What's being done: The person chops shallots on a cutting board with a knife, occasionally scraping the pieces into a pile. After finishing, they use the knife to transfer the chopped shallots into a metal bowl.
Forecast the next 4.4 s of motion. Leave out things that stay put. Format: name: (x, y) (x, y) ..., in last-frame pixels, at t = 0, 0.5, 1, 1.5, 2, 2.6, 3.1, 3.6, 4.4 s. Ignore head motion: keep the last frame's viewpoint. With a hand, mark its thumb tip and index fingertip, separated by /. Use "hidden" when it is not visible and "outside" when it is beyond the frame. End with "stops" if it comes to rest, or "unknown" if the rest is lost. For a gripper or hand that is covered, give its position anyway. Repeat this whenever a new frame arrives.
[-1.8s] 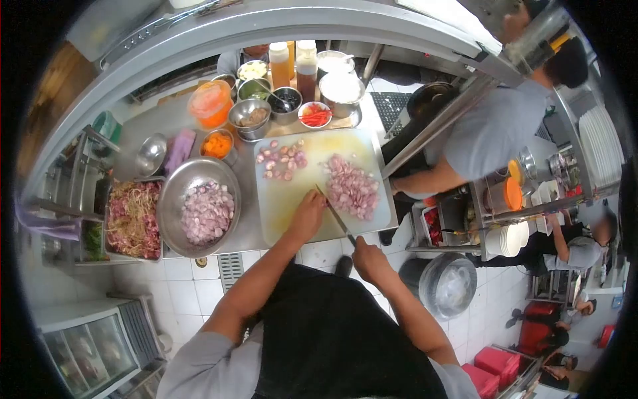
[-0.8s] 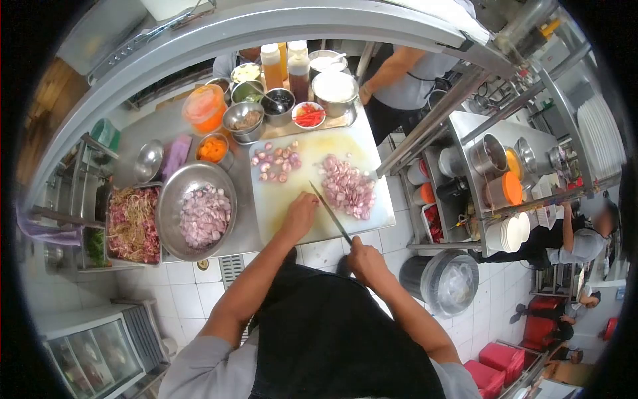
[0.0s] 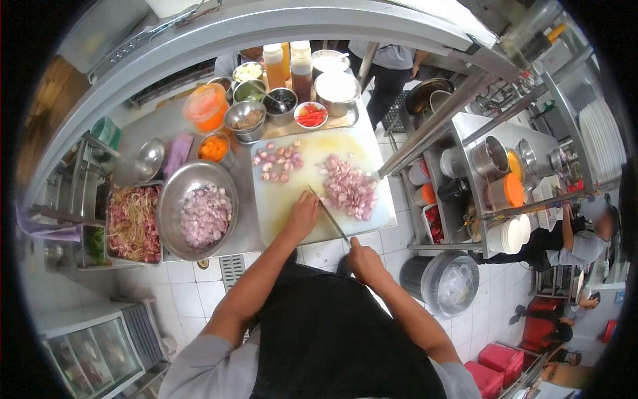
chef's knife: (335, 221) (337, 213) (344, 209) (351, 217) (338, 220) (335, 221) (339, 219) (342, 215) (338, 222)
peeled shallot: hidden hidden hidden hidden (300, 194) (295, 183) (312, 203) (318, 197) (316, 193)
left hand: (317, 203)/(316, 202) (308, 193)/(310, 187) (301, 165)/(304, 158) (319, 197)/(334, 181) (300, 197)/(300, 188) (286, 189)/(289, 178) (311, 207)/(311, 201) (314, 200)/(316, 197) (315, 201)/(317, 197)
right hand: (351, 253)/(355, 247) (352, 245)/(357, 241) (356, 236)/(360, 235) (357, 237)/(356, 239) (354, 247)/(356, 249) (355, 248)/(356, 247) (355, 247)/(358, 244) (353, 244)/(357, 238) (352, 255)/(356, 250)

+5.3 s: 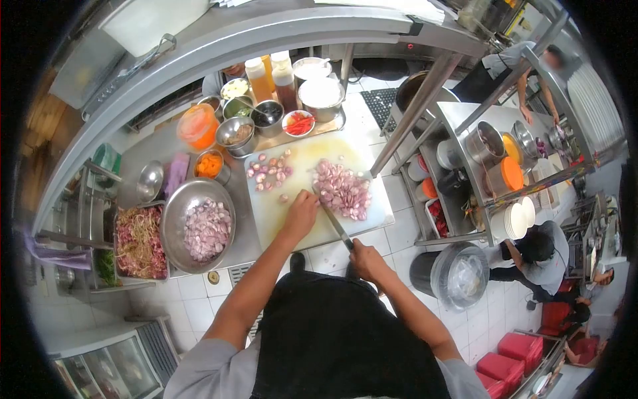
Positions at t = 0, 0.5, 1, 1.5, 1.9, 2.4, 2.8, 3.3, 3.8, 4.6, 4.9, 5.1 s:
left hand: (316, 205)/(317, 201) (311, 207)/(315, 204) (311, 206)/(315, 204) (314, 208)/(314, 203) (315, 209)/(315, 206) (316, 211)/(318, 208) (314, 209)/(317, 206) (315, 211)/(317, 206) (316, 212)/(317, 208) (297, 206)/(299, 197) (282, 201)/(282, 192) (284, 203)/(283, 196)

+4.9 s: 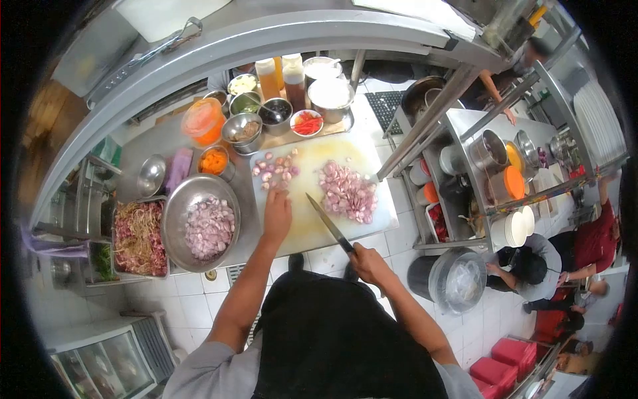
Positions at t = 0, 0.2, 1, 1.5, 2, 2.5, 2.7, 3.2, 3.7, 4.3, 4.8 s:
peeled shallot: (288, 196) (286, 196) (298, 204) (303, 202) (308, 202) (309, 203) (308, 203) (308, 201) (311, 206) stops
left hand: (288, 201)/(288, 192) (290, 203)/(289, 196) (297, 206)/(298, 203) (302, 206)/(301, 204) (307, 205)/(308, 203) stops

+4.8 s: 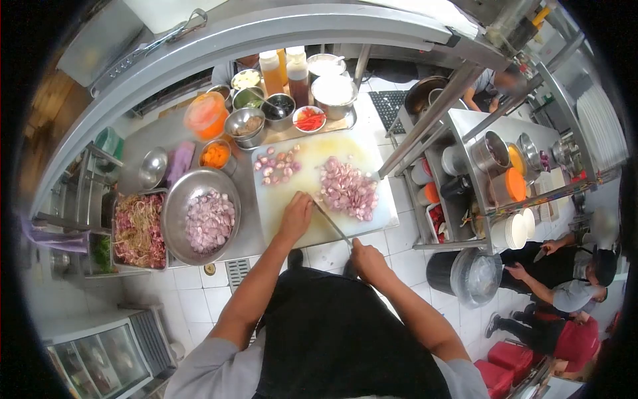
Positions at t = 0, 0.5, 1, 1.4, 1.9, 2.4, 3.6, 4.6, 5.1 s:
left hand: (309, 204)/(310, 201) (308, 204)/(310, 200) (299, 167)/(303, 163) (312, 200)/(312, 197) (311, 199)/(312, 195) (311, 202)/(313, 194) (305, 201)/(308, 199) stops

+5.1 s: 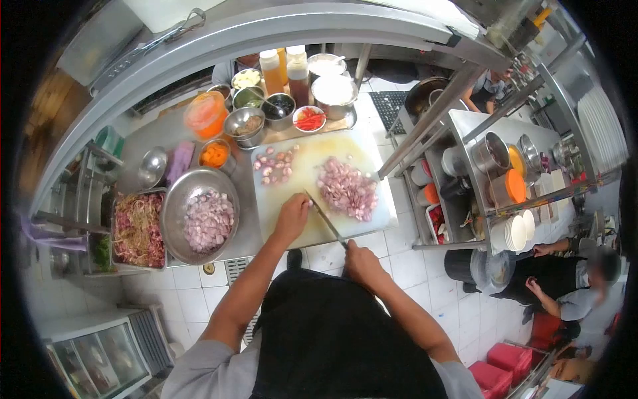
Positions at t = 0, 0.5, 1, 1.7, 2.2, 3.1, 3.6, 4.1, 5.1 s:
left hand: (307, 201)/(307, 200) (306, 204)/(307, 203) (306, 202)/(307, 201) (305, 205)/(305, 202) (305, 204)/(305, 203) (296, 202)/(298, 192) (289, 177)/(293, 165) (302, 207)/(303, 204) (304, 210)/(306, 203)

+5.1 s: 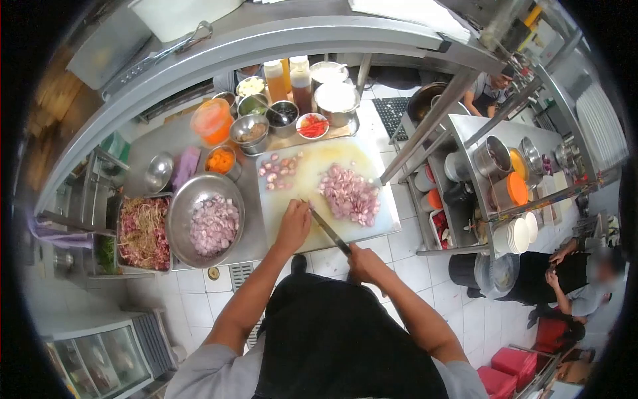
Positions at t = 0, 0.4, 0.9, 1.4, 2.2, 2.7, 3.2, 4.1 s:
left hand: (307, 215)/(310, 208) (311, 213)/(312, 209) (310, 212)/(311, 210) (309, 212)/(310, 209) (309, 213)/(309, 211) (310, 213)/(311, 211) (310, 214)/(310, 212) (290, 198)/(293, 191)

